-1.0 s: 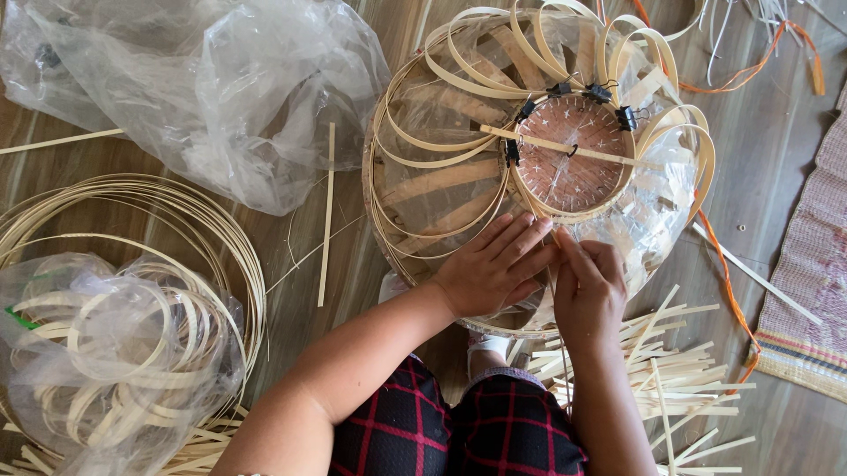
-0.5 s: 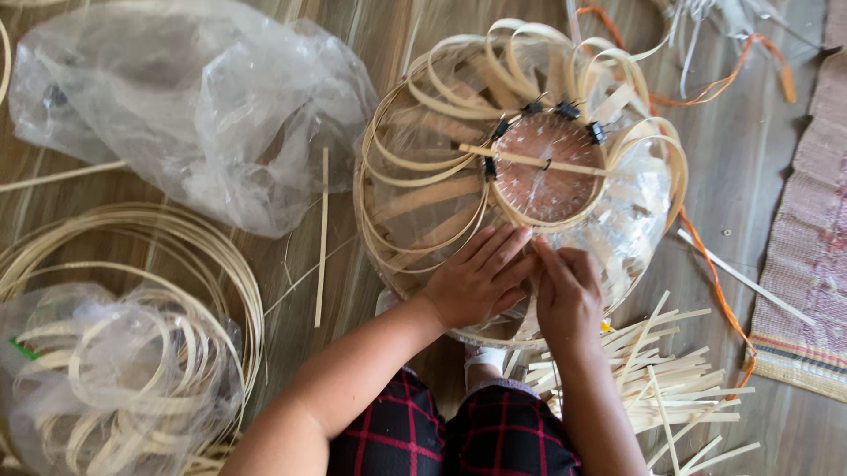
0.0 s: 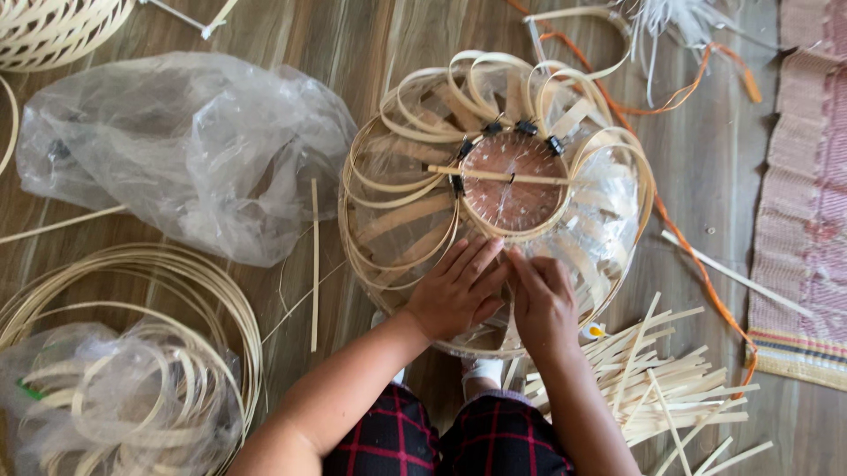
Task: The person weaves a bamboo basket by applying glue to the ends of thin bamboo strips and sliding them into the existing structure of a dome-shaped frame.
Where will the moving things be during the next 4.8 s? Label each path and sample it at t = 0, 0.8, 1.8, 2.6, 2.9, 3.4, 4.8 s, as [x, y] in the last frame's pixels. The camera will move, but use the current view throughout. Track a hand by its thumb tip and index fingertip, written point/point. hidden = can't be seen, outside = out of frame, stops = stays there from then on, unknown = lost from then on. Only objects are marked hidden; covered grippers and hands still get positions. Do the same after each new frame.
small white glue bottle with yellow nozzle: [592, 331] [592, 331] [706, 342] [512, 248] [500, 250] [499, 254] [510, 255]
right hand: [519, 272]/[515, 248] [651, 302]/[652, 288] [684, 333]/[710, 331] [498, 255]/[530, 232] [490, 254]/[521, 235] [488, 255]/[521, 237] [495, 257]/[529, 241]

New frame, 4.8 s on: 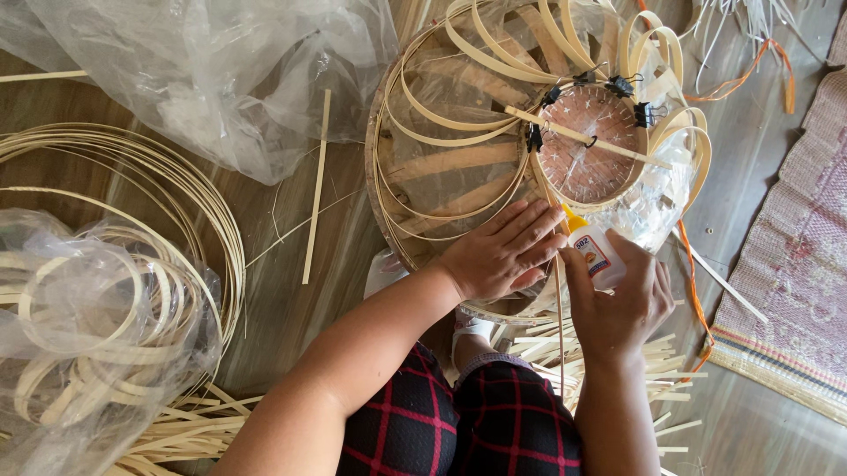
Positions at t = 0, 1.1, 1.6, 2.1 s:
small white glue bottle with yellow nozzle: [594, 253] [660, 357] [563, 324] [588, 352]
left hand: [540, 270]/[562, 231] [541, 282]/[569, 246] [548, 287]/[574, 251] [549, 288]/[575, 253]
right hand: [563, 248]/[612, 240] [666, 357]/[659, 345] [553, 323]/[573, 314] [580, 356]/[609, 347]

